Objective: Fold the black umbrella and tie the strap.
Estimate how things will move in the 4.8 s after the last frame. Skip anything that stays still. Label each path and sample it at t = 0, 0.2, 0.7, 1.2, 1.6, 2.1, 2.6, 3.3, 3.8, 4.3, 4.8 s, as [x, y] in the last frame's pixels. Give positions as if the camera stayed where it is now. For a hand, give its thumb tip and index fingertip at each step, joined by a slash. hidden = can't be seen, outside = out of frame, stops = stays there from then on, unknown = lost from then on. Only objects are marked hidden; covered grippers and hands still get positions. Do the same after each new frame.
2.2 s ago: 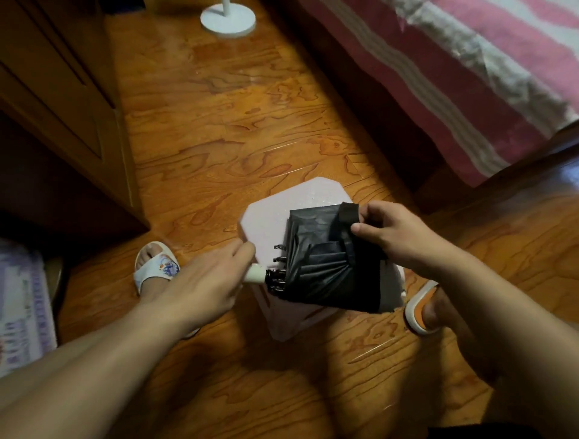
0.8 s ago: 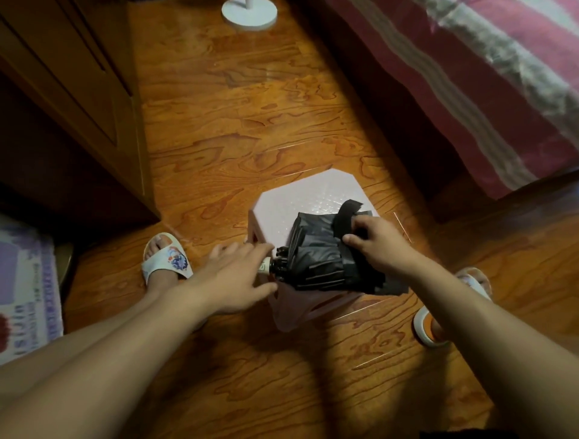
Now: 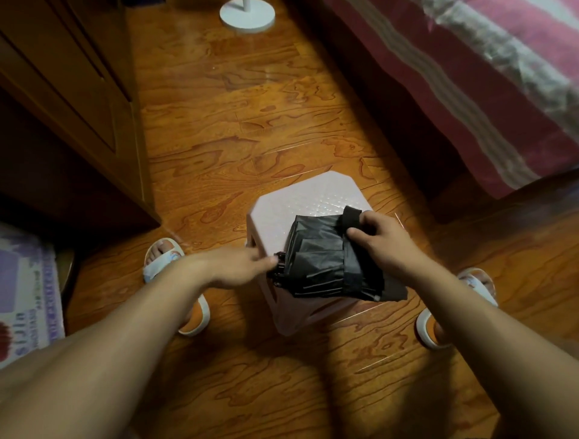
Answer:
black folding umbrella: [330, 259] [333, 267] [327, 235] [322, 240] [337, 309] [326, 287] [328, 291] [332, 280] [330, 286] [335, 287] [333, 281]
left hand: [278, 258]/[269, 265] [259, 287]/[258, 273] [237, 260]/[254, 241] [265, 261]/[273, 224] [270, 304]/[277, 286] [263, 278]/[276, 248] [305, 267]/[303, 266] [302, 245]/[295, 258] [292, 276]/[302, 264] [289, 292]/[295, 285] [300, 259]/[299, 257]
right hand: [348, 228]/[352, 234] [360, 217]/[357, 216] [359, 196]/[354, 192] [356, 215]/[357, 211] [377, 275]/[378, 265] [373, 281]/[369, 278] [374, 304]/[371, 303] [378, 278]/[379, 279] [382, 295]/[380, 291] [390, 300]/[391, 291] [384, 299]/[378, 293]

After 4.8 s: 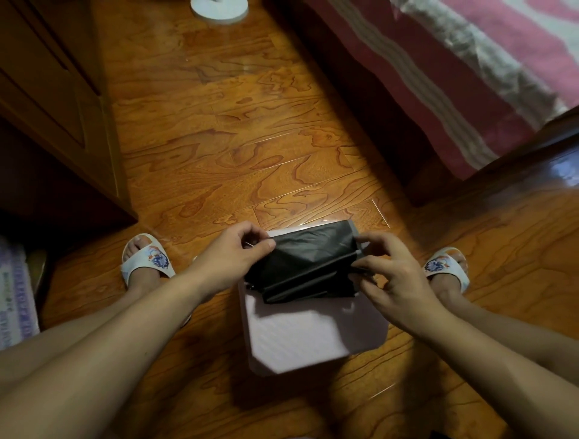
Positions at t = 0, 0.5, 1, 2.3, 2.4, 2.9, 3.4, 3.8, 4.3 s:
black folding umbrella: [306, 261] [306, 258] [302, 268] [308, 280] [309, 280] [314, 280] [321, 292] [331, 295] [339, 289]
left hand: [273, 241]/[272, 240] [272, 249]/[273, 242] [267, 248]/[270, 243] [234, 289]/[232, 265] [231, 283]/[228, 269] [231, 267]/[241, 267] [245, 280]/[243, 266] [268, 303]/[285, 263] [264, 296]/[271, 275]
right hand: [353, 274]/[348, 269] [355, 277]/[349, 271] [347, 283]/[342, 279] [348, 333]/[363, 312] [356, 341]/[359, 327] [379, 314]/[373, 297] [374, 221]/[363, 210] [370, 292]/[361, 257] [448, 266]/[442, 248]

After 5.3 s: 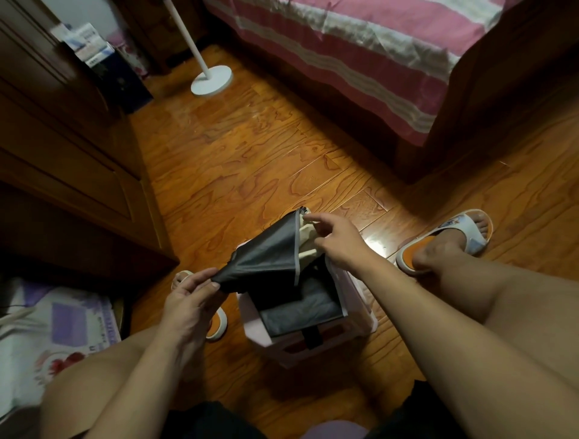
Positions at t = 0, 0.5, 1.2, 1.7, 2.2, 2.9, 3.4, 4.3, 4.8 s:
black folding umbrella: [279, 269] [273, 265] [278, 259] [280, 261] [269, 264] [278, 287] [273, 288] [275, 300] [274, 296]
left hand: [219, 286]/[220, 272] [218, 284]/[218, 269] [213, 228]/[207, 217] [234, 261]/[239, 242] [221, 297]/[217, 288] [239, 313]/[234, 305] [233, 327]/[231, 313] [226, 320]/[228, 314] [242, 320]/[239, 308]
right hand: [319, 245]/[302, 217] [283, 265]/[300, 250] [267, 188]/[265, 190] [340, 306]/[339, 298] [300, 325]/[293, 339] [291, 299]/[285, 313] [271, 304]/[267, 314] [292, 309]/[287, 309] [292, 282]/[290, 281]

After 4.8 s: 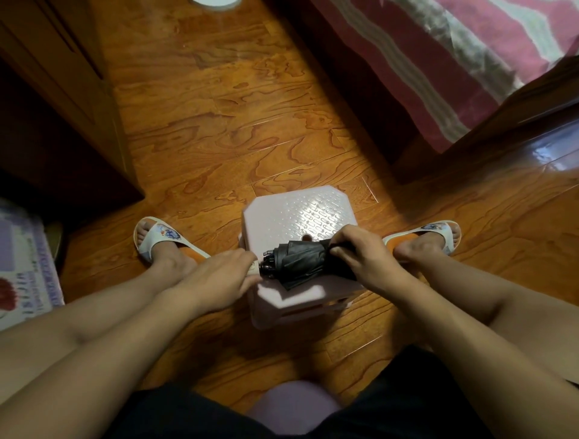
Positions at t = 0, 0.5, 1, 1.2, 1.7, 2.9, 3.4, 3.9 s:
black folding umbrella: [306, 260] [299, 251] [294, 253] [293, 252] [293, 249] [300, 236] stops
left hand: [262, 277]/[255, 265] [231, 242]/[235, 243] [223, 252]/[235, 245] [222, 253]/[235, 245] [226, 251]/[237, 242] [273, 228]/[270, 231] [270, 220]/[274, 217] [276, 233]/[271, 219]
right hand: [332, 250]/[332, 249] [330, 246]/[328, 244] [316, 231]/[313, 231] [314, 231]/[313, 233] [317, 218]/[317, 224] [332, 228]/[339, 225] [328, 211]/[339, 219] [339, 232]/[345, 225]

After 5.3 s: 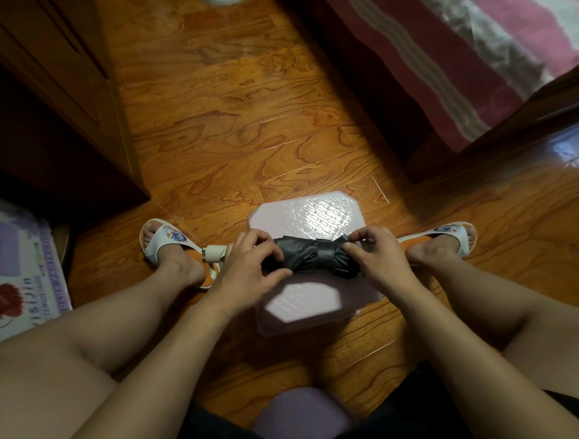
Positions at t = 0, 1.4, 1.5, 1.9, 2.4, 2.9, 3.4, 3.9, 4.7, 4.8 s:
black folding umbrella: [306, 255] [308, 254] [307, 254] [305, 269] [300, 272] [303, 271] [306, 274] [306, 266] [301, 263] [302, 268]
left hand: [291, 269]/[282, 259] [285, 235]/[278, 248] [280, 232]/[278, 245] [282, 259]/[286, 244] [274, 266]/[268, 269] [276, 256]/[273, 264] [281, 276]/[270, 246] [281, 262]/[273, 252] [272, 248]/[272, 249] [274, 252]/[272, 257]
right hand: [342, 243]/[347, 239] [347, 231]/[355, 238] [344, 232]/[353, 241] [342, 259]/[342, 249] [337, 254]/[347, 265] [345, 249]/[350, 262] [342, 261]/[346, 246] [339, 257]/[346, 259] [333, 237]/[338, 239] [334, 243]/[340, 247]

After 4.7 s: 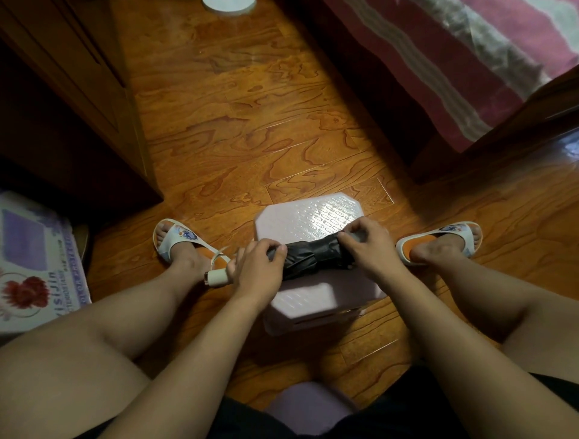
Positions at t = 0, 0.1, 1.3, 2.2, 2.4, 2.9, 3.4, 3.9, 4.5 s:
black folding umbrella: [308, 256] [308, 261] [315, 264] [314, 269] [316, 267] [322, 266] [313, 248] outside outside
left hand: [280, 243]/[280, 243] [281, 246]/[280, 251] [293, 259]/[287, 263] [287, 258]/[281, 264] [285, 246]/[284, 249] [306, 273]/[309, 246] [271, 275]/[266, 263] outside outside
right hand: [337, 232]/[342, 234] [339, 238]/[344, 242] [346, 255]/[356, 255] [353, 243]/[355, 248] [348, 240]/[343, 233] [341, 245]/[340, 233] [363, 251]/[346, 216] outside outside

